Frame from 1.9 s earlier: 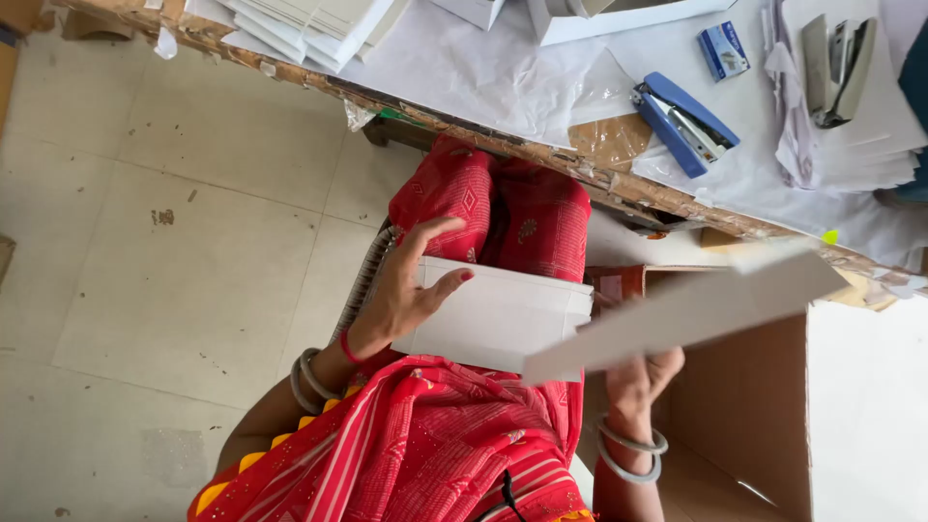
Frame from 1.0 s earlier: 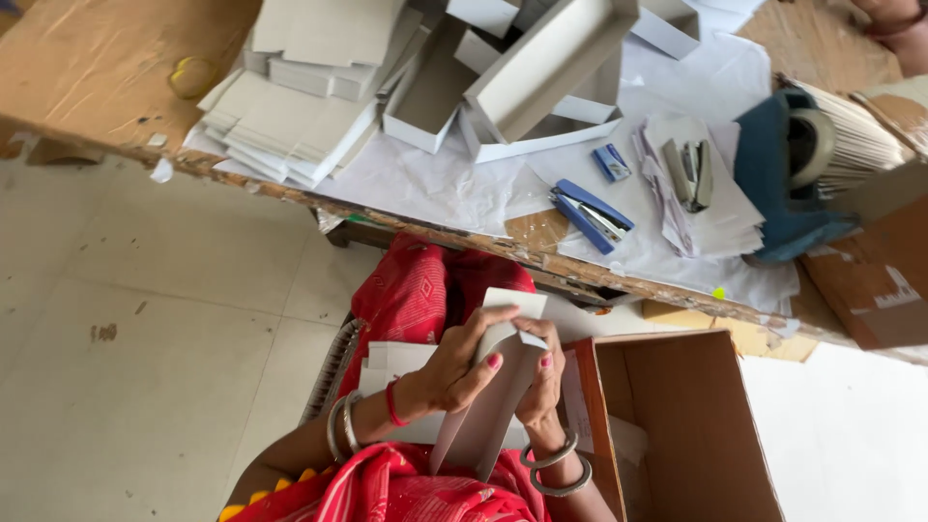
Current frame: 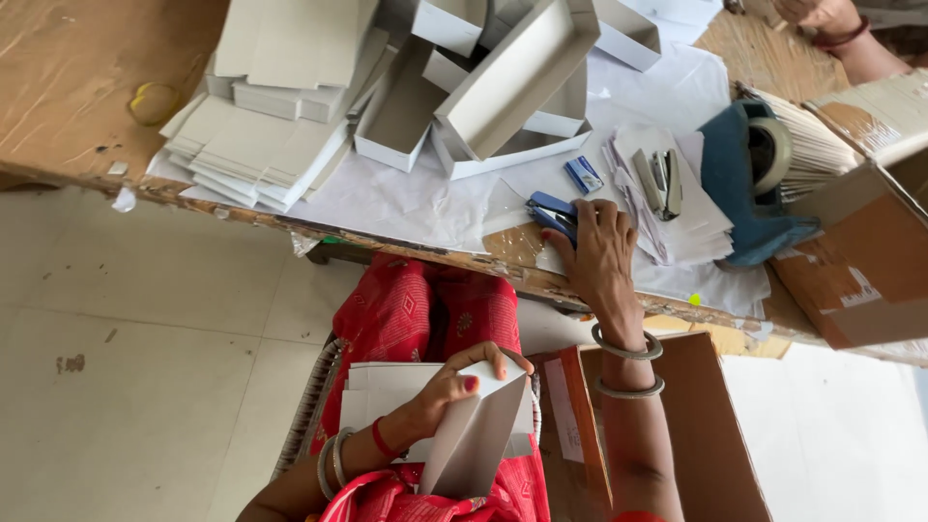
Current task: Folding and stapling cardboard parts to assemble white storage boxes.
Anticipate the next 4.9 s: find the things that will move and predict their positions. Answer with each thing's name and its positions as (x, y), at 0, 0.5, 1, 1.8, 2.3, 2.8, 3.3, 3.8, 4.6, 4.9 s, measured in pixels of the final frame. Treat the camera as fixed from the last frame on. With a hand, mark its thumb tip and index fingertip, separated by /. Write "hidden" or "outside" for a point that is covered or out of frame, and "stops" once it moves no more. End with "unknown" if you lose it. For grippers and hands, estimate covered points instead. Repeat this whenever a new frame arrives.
white cardboard box tray: (476, 431) (464, 432) (460, 436) (415, 365) (577, 332) (626, 347) (542, 353) (475, 387) (456, 445) (460, 456)
stack of flat white cardboard blanks: (406, 399) (406, 399) (406, 399) (406, 399) (438, 396) (404, 356) (398, 404) (415, 363) stops
blue stapler: (558, 218) (554, 424) (536, 421) (560, 226) (560, 226) (560, 226) (560, 226) (560, 226) (560, 226) (552, 217)
left hand: (473, 382)/(498, 377) (475, 409)/(500, 389) (467, 407)/(514, 359) (369, 342)/(389, 292) (473, 383)/(457, 326) (408, 332)/(408, 321) (429, 365)/(436, 320) (477, 377)/(472, 308) (448, 404)/(467, 402) (451, 423)/(486, 418)
right hand: (549, 234)/(580, 201) (520, 438)/(568, 391) (494, 432)/(546, 394) (560, 269)/(572, 236) (567, 331)/(630, 313) (617, 349)/(679, 335) (548, 362)/(606, 333) (514, 373)/(524, 316) (529, 387)/(531, 388) (547, 246)/(576, 198)

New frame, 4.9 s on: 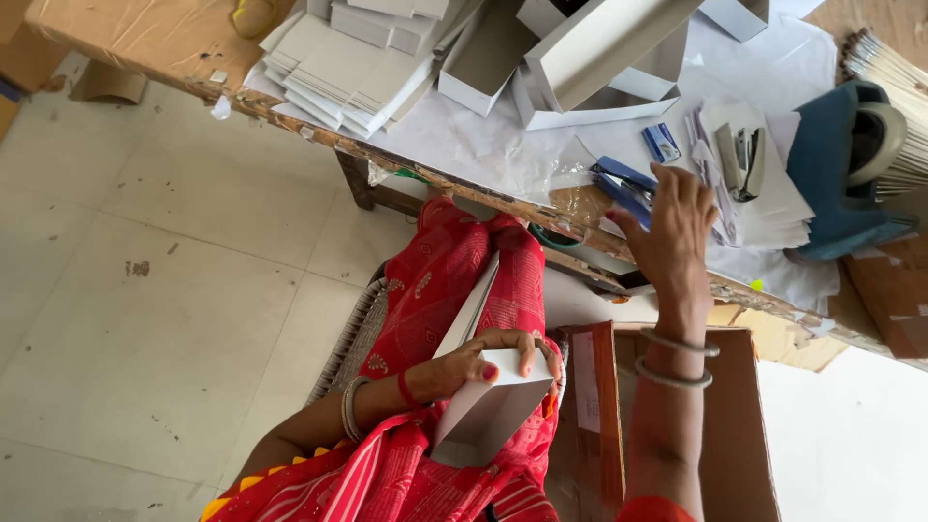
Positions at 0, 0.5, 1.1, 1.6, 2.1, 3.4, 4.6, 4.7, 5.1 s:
white cardboard box tray: hidden hidden hidden hidden hidden (478, 307) (538, 304) (566, 323) (535, 390)
blue stapler: (626, 190) (648, 369) (589, 423) (665, 296) (667, 185) (676, 183) stops
left hand: (491, 373)/(523, 378) (501, 370)/(529, 358) (491, 392)/(544, 344) (494, 425)/(530, 370) outside (455, 392)/(461, 331) (526, 305)/(513, 230) (560, 350)/(568, 290) (548, 375)/(552, 347)
right hand: (609, 223)/(652, 177) (608, 387)/(657, 339) (524, 417)/(583, 387) (618, 324)/(669, 241) (661, 221)/(691, 186) (509, 316)/(499, 295) (556, 341)/(579, 271) (599, 330)/(623, 269) (600, 376)/(573, 350)

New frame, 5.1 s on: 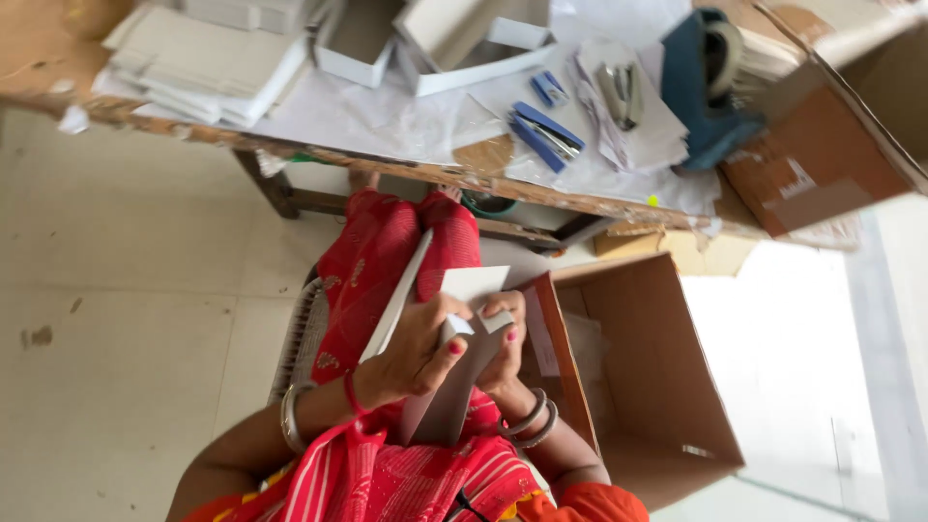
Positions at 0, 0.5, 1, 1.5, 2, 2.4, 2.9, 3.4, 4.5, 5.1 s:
white cardboard box tray: (457, 360) (427, 365) (420, 355) (422, 354) (441, 391) (431, 391) (446, 386) (460, 207) (407, 373) (405, 366)
blue stapler: (545, 135) (545, 135) (523, 100) (578, 126) (529, 406) (530, 387) (553, 288) hidden (516, 151) (516, 151)
left hand: (458, 339)/(462, 313) (400, 335)/(405, 324) (413, 322)/(431, 306) (416, 325)/(435, 302) (463, 361)/(495, 334) (430, 346)/(480, 301) (442, 359)/(470, 332) (425, 330)/(354, 256) (454, 75)/(449, 55) (504, 103)/(495, 79)
right hand: (517, 330)/(492, 314) (500, 306)/(489, 308) (481, 118)/(530, 83) (584, 154)/(596, 109) (465, 397)/(514, 361) (445, 390)/(485, 352) (510, 328)/(525, 245) (512, 255)/(537, 184) (422, 341)/(413, 312) (658, 97)/(645, 60)

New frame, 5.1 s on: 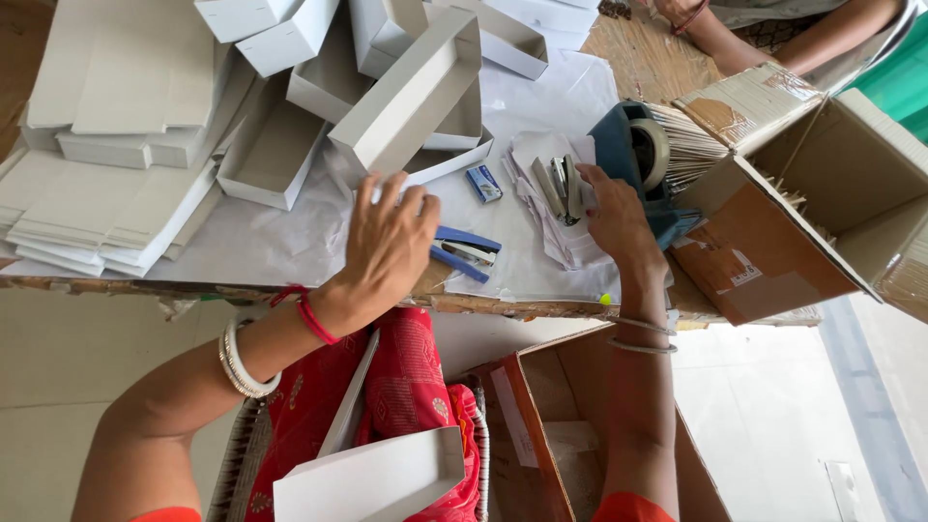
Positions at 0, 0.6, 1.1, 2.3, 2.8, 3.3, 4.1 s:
blue stapler: (461, 251) (432, 223) (381, 377) (434, 437) (398, 469) (396, 473) (391, 482)
small strip of metal staples: hidden (484, 260) (453, 285) hidden (384, 427) (380, 418) hidden
left hand: (442, 223)/(430, 201) (435, 253)/(419, 208) (360, 415)/(351, 376) (475, 269)/(475, 273) (387, 417)/(390, 411) (384, 407)/(395, 400) (370, 402)/(404, 395)
right hand: (600, 199)/(582, 165) (493, 270)/(498, 244) (382, 397)/(392, 368) (459, 408)/(428, 391) (417, 419)/(381, 435) (399, 433)/(374, 436) (396, 435)/(369, 432)

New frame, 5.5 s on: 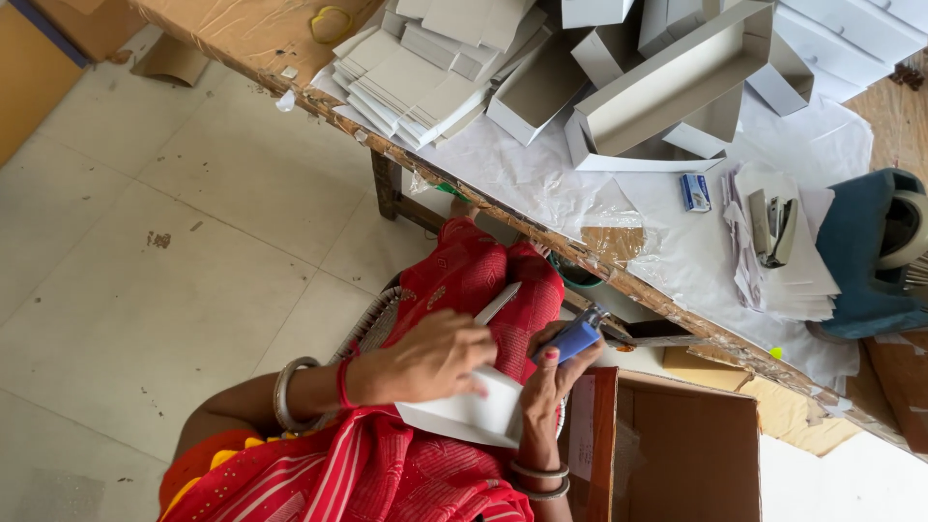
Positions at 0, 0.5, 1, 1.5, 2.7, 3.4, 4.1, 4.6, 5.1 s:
white cardboard box tray: (467, 407) (478, 365) (460, 413) (521, 405) (496, 418) (503, 423) (468, 407) (462, 400) (491, 409)
blue stapler: (573, 338) (674, 238) (673, 253) (673, 253) (673, 253) (625, 237) (550, 463) (559, 441) (616, 376)
left hand: (476, 399)/(480, 362) (443, 331)/(461, 332) (491, 380)/(501, 371) (513, 403)/(517, 339) (480, 384)/(499, 385) (496, 403)/(525, 398) (500, 404)/(538, 399) (490, 399)/(550, 363) (511, 398)/(536, 384)
right hand: (552, 350)/(572, 324) (670, 254)/(710, 228) (511, 411)/(529, 332) (552, 404)/(590, 336) (542, 385)/(550, 389) (627, 268)/(609, 216) (510, 462)/(567, 439) (504, 444)/(564, 414) (573, 397)/(603, 353)

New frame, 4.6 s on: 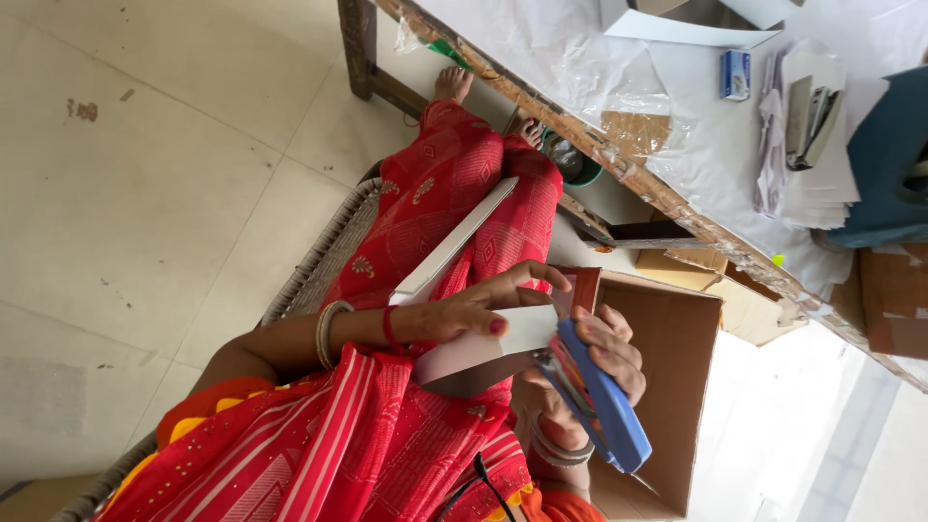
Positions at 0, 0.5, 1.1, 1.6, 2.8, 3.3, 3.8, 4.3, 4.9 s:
white cardboard box tray: (486, 352) (517, 360) outside outside stops
white cardboard box tray: hidden hidden hidden hidden (481, 277) (544, 261) (532, 249) (534, 276) (534, 289)
stack of flat white cardboard blanks: (452, 242) (452, 242) (452, 242) (491, 222) (480, 288) stops
blue stapler: (594, 394) (666, 323) (736, 120) (774, 100) stops
left hand: (504, 334)/(565, 290) (523, 330)/(547, 311) outside (463, 258)/(464, 224) (455, 309)/(469, 277) (513, 256)/(545, 247) (547, 200)/(552, 140) (535, 260)/(538, 244) (539, 243)/(562, 251)
right hand: (517, 380)/(584, 350) (592, 330)/(629, 283) (702, 152)/(746, 107) (487, 256)/(489, 209) (503, 306)/(499, 285) (561, 270)/(524, 230) (550, 252)/(588, 197) (596, 265)/(566, 260) (631, 214)/(647, 213)

